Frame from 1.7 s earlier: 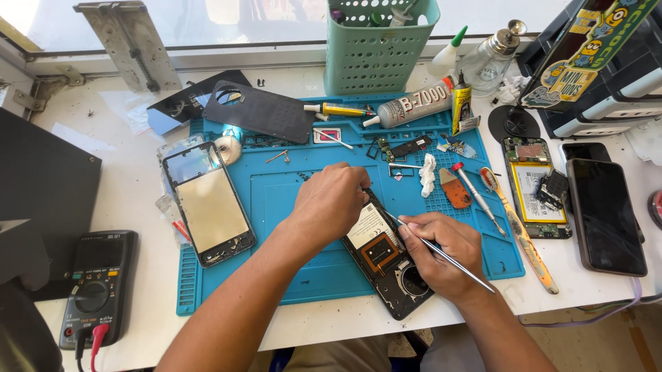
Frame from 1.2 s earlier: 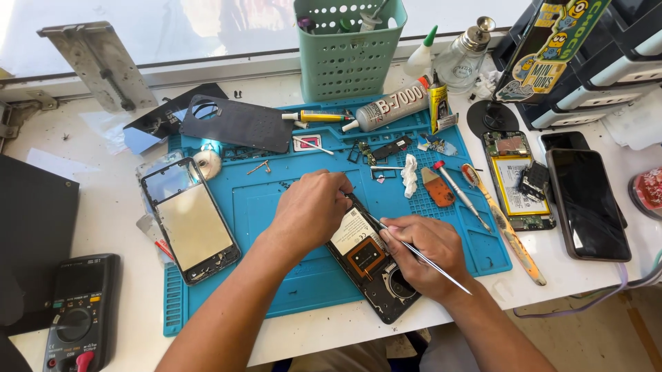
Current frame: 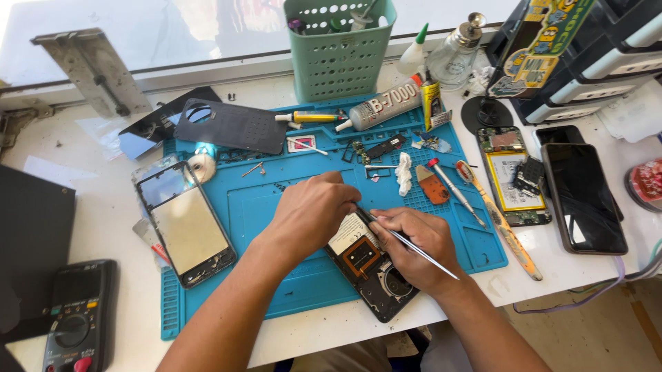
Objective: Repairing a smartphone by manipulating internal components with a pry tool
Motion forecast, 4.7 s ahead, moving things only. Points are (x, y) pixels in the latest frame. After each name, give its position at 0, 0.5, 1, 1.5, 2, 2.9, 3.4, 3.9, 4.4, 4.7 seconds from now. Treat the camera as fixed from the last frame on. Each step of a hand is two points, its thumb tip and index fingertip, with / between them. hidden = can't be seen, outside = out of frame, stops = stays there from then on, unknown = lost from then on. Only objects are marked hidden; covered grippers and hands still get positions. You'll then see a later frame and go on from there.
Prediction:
opened black smartphone with white battery label: (362, 256) (364, 258) (367, 257) (366, 258) (376, 265) (362, 261) stops
metal tweezers (pry tool): (413, 247) (414, 242) (423, 236) (443, 237) (443, 236) (421, 240) (411, 244) (395, 238) (412, 231) (416, 232)
left hand: (348, 206)/(355, 201) (356, 205)/(358, 212) (359, 207)/(347, 208) (358, 203)/(346, 203) (391, 242)/(373, 266) (347, 204)/(334, 191) (358, 226)/(337, 201) (360, 230)/(338, 200) (352, 207)/(351, 199) (345, 194)/(347, 203)
right hand: (371, 222)/(381, 229) (378, 223)/(387, 223) (390, 223)/(395, 221) (399, 215)/(407, 217) (405, 208)/(411, 213) (381, 219)/(388, 223) (371, 221)/(381, 230) (359, 211)/(367, 222) (369, 210)/(374, 214) (373, 208)/(379, 212)

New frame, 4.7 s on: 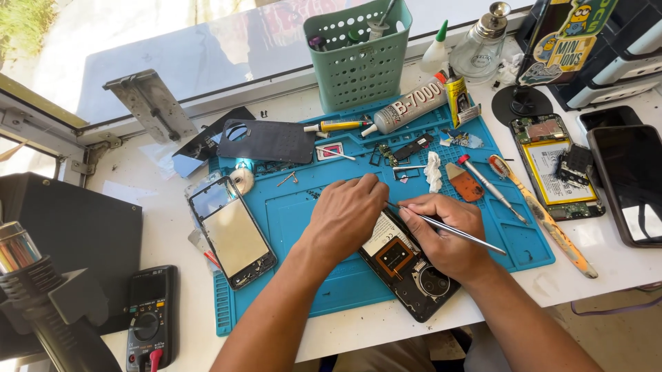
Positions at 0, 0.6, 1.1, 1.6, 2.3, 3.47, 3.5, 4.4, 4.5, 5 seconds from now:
metal tweezers (pry tool): (448, 228) (447, 241) (440, 240) (436, 235) (429, 239) (437, 231) (440, 232) (439, 240) (440, 242) (447, 234)
left hand: (374, 195)/(377, 204) (357, 178)/(351, 180) (373, 230)/(358, 204) (382, 237)/(361, 201) (379, 238)/(360, 203) (380, 193)/(381, 200) (379, 192)/(380, 199) (370, 192)/(367, 195) (366, 186)/(361, 188) (367, 163)/(353, 191)
right hand: (402, 207)/(409, 211) (401, 212)/(411, 223) (397, 215)/(405, 222) (393, 210)/(403, 221) (383, 213)/(395, 224) (392, 208)/(398, 214) (392, 207)/(399, 213) (396, 211)/(402, 220) (397, 212)/(403, 221) (404, 200)/(410, 211)

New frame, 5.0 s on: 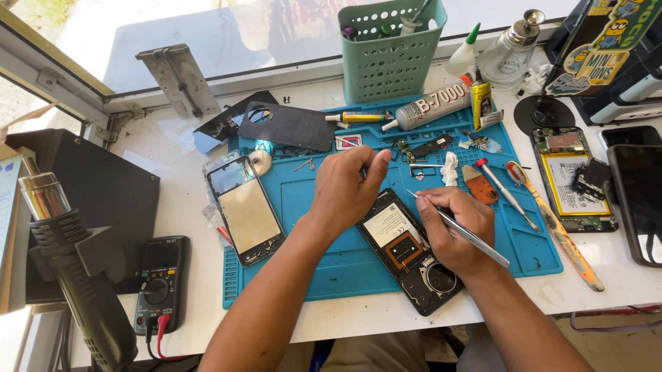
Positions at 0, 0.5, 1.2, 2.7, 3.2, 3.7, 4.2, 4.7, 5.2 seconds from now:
metal tweezers (pry tool): (459, 229) (457, 228) (447, 226) (447, 219) (443, 219) (630, 364) outside outside (596, 218)
left hand: (388, 152)/(371, 179) (383, 171)/(387, 162) (381, 198)/(384, 189) (380, 198)/(382, 186) (378, 200)/(378, 194) (415, 217)/(417, 214) (412, 315)/(457, 254) (443, 301)/(450, 225) (452, 288)/(438, 216)
right hand: (420, 192)/(424, 204) (408, 197)/(416, 203) (401, 202)/(407, 210) (409, 199)/(416, 208) (411, 198)/(417, 203) (564, 333)/(575, 322) unknown

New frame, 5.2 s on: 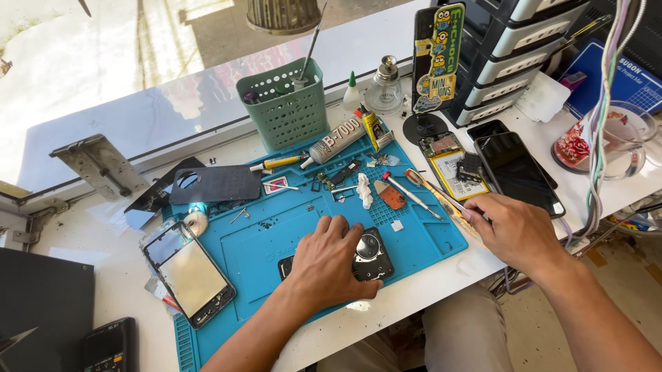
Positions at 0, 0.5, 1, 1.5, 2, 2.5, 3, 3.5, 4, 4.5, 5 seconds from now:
metal tweezers (pry tool): (451, 199) (425, 185) stops
silver precision screwdriver with red cap: (411, 194) (407, 193) (447, 190) (440, 231) (419, 225) (414, 224) (402, 227) hidden hidden hidden hidden
left hand: (383, 288)/(360, 230) (389, 285)/(364, 226) (389, 286)/(367, 230) (394, 292)/(372, 226) (388, 288)/(372, 228) (388, 286)/(372, 229) (381, 284)/(372, 231) (389, 286)/(372, 231) (390, 287)/(369, 243) (390, 287)/(371, 240) (387, 286)/(372, 234)
right hand: (471, 212)/(471, 211) (422, 207)/(424, 197) (436, 211)/(441, 200) (425, 232)/(429, 224) (421, 228)/(414, 225) (407, 229)/(405, 229) (399, 228)/(398, 230) (388, 226)/(393, 227) (386, 236)/(378, 230) (370, 224)/(379, 220) (383, 227)/(377, 230)

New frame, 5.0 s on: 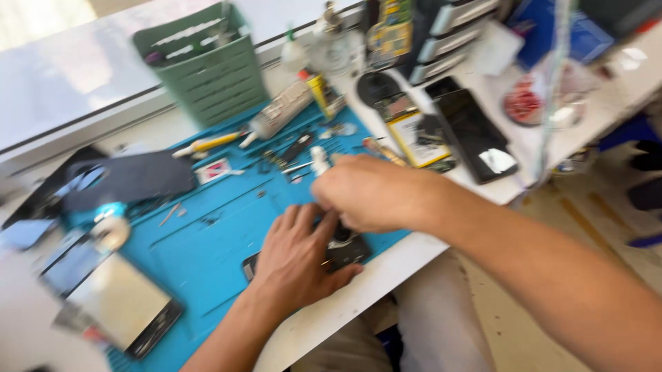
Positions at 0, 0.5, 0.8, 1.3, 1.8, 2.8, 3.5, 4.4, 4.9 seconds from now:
silver precision screwdriver with red cap: hidden (350, 208) (350, 210) (362, 214) (358, 206) (363, 221) (398, 239) (385, 256) (383, 261)
left hand: (360, 270)/(337, 215) (355, 268)/(337, 213) (355, 268)/(336, 213) (355, 269)/(337, 213) (355, 268)/(337, 214) (364, 268)/(336, 209) (359, 256)/(335, 208) (358, 254)/(335, 208) (348, 240)/(343, 229)
right hand: (351, 207)/(344, 212) (344, 196)/(362, 206) (352, 213)/(345, 212) (351, 199)/(366, 208) (354, 217)/(355, 207) (360, 215)/(375, 220) (399, 249)/(395, 233) (385, 266)/(383, 243) (393, 269)/(377, 255)

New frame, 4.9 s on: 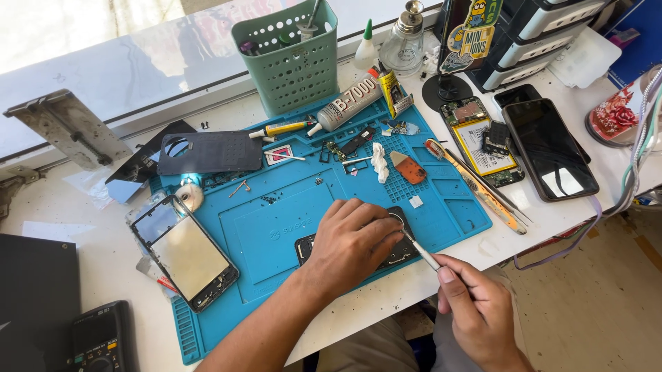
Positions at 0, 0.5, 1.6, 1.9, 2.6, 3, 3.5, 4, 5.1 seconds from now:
silver precision screwdriver with red cap: (434, 263) (432, 273) (454, 267) (449, 268) (476, 270) (466, 272) (453, 242) (451, 239) hidden
left hand: (403, 236)/(400, 225) (390, 236)/(393, 235) (341, 193)/(340, 185) (343, 197)/(339, 186) (343, 193)/(340, 186) (354, 192)/(351, 186) (406, 273)/(395, 211) stops
right hand: (446, 272)/(428, 257) (440, 279)/(420, 264) (468, 286)/(456, 263) (464, 286)/(451, 264) (483, 284)/(477, 265) (472, 281)/(469, 266) (450, 243)/(450, 247) (447, 241)/(450, 248) (406, 227)/(427, 226)

